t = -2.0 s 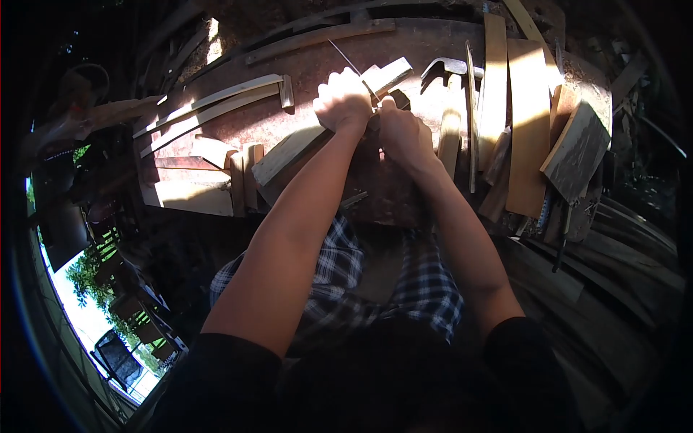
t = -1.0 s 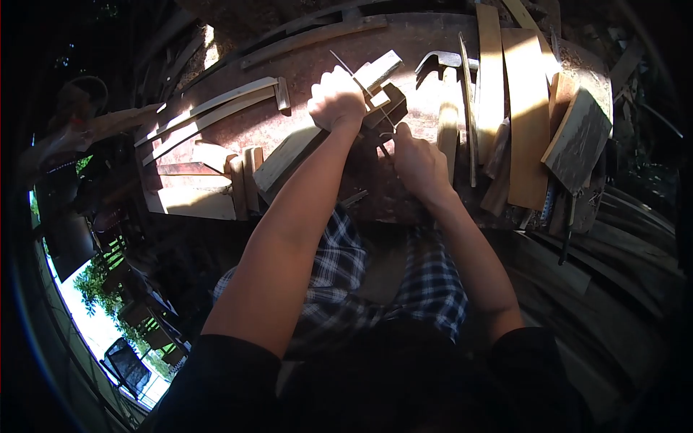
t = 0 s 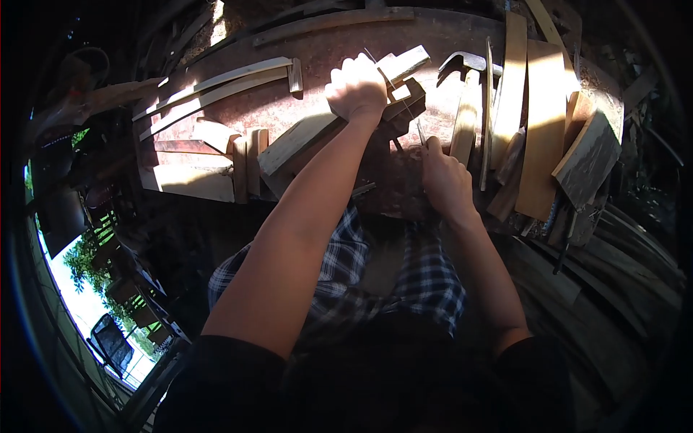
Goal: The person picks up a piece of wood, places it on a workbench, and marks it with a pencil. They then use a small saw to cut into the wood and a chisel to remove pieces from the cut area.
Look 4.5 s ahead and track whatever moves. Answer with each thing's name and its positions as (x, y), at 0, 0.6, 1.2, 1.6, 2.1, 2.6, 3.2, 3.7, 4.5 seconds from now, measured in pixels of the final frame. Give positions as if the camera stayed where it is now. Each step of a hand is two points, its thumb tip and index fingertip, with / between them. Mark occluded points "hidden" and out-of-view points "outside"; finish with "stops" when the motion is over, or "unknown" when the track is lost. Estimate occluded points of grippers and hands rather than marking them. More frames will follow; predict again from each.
small hand saw: (407, 108) (384, 76) (391, 85) (386, 80) (397, 92) (404, 103) (387, 83) (395, 92) (409, 113)
right hand: (419, 148)/(427, 149) (402, 109)/(408, 108) (410, 130)/(416, 125) (403, 118)/(410, 112) (407, 132)/(417, 129) (418, 150)/(425, 145) (409, 116)/(412, 115) (413, 126)/(422, 129) (420, 159)/(431, 161)

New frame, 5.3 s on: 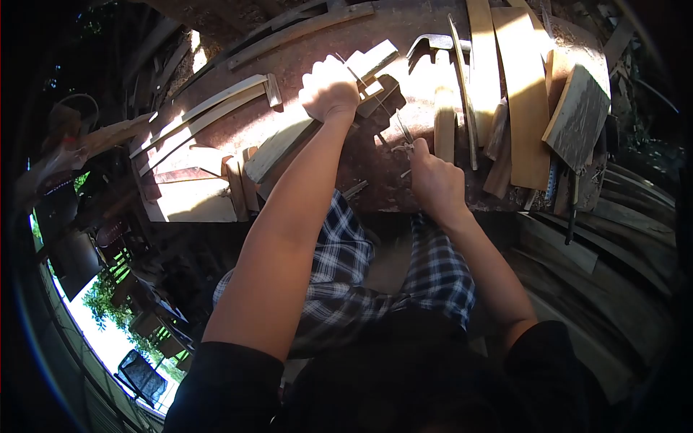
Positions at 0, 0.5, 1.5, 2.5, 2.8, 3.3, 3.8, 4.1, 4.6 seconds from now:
small hand saw: (390, 115) (387, 114) (374, 101) (364, 84) (374, 102) (365, 93) (359, 81) (383, 107) (384, 108)
right hand: (412, 154)/(422, 155) (413, 159)/(418, 156) (398, 143)/(406, 143) (379, 114)/(392, 114) (397, 142)/(403, 140) (385, 127)/(397, 129) (382, 115)/(393, 116) (400, 146)/(410, 147) (406, 150)/(418, 151)

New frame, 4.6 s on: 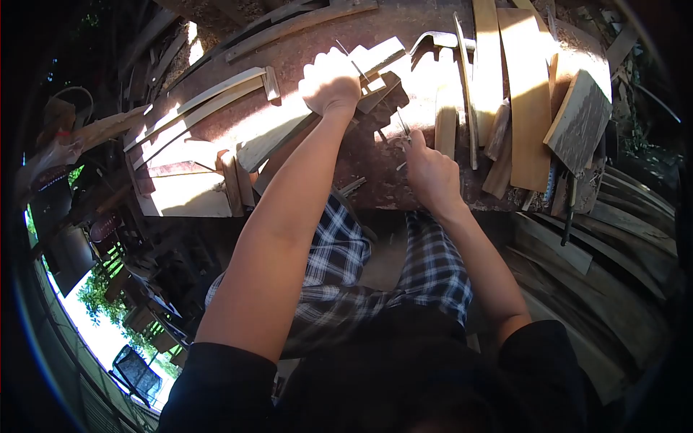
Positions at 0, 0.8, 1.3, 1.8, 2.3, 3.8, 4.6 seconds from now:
small hand saw: (386, 105) (379, 96) (380, 97) (355, 66) (360, 71) (365, 75) (361, 69)
right hand: (407, 148)/(419, 149) (402, 139)/(407, 135) (398, 141)/(408, 142) (378, 100)/(387, 100) (382, 104)/(394, 105) (385, 108)/(394, 109) (380, 101)/(391, 102)

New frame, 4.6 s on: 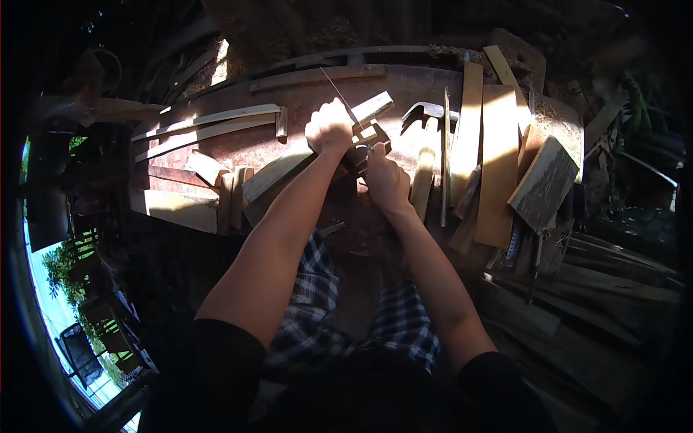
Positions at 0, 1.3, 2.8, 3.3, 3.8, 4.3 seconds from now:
small hand saw: (360, 126) (358, 124) (371, 147) (376, 161) (374, 152) (365, 136)
right hand: (370, 155)/(379, 158) (368, 158)/(377, 159) (389, 191)/(394, 189) (392, 208)/(398, 203) (388, 191)/(393, 188) (383, 177)/(388, 173)

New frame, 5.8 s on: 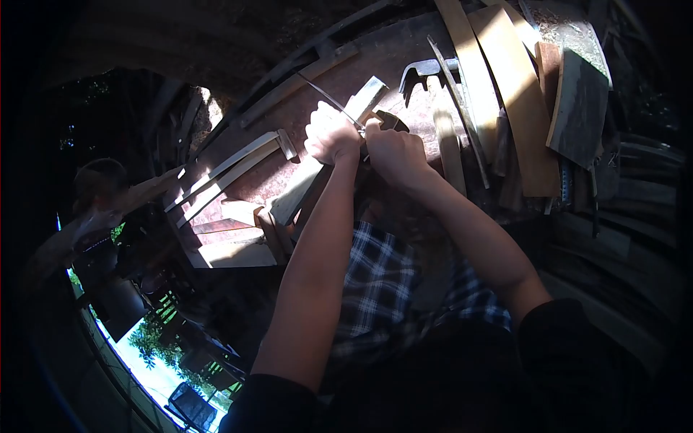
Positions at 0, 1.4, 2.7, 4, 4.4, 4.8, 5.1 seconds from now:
small hand saw: (346, 114) (352, 115) (355, 130) (353, 128) (353, 130) (372, 141) (386, 147)
long notched piece of wood: (319, 153) (320, 151) (328, 170) stops
left hand: (325, 110)/(321, 111) (325, 107)/(324, 112) (341, 135)/(335, 143) (335, 132)/(332, 140) (340, 136)/(337, 146) stops
right hand: (377, 142)/(379, 134) (389, 142)/(390, 132) (389, 166)/(395, 152) (390, 160)/(394, 151) (392, 159)/(397, 152) (406, 174)/(411, 168) (419, 180)/(426, 173)

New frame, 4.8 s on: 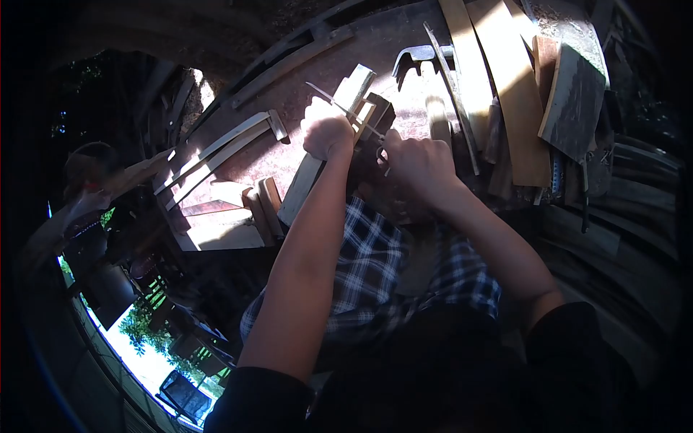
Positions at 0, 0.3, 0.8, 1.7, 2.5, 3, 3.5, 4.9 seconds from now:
small hand saw: (363, 121) (377, 128) (376, 130) (381, 133) (365, 124) (358, 118) stops
right hand: (396, 155)/(402, 149) (409, 161)/(416, 155) (405, 168)/(414, 164) (412, 173)/(419, 167) (399, 162)/(406, 157) (393, 155)/(399, 150) (391, 154)/(395, 151) (389, 151)/(392, 144)

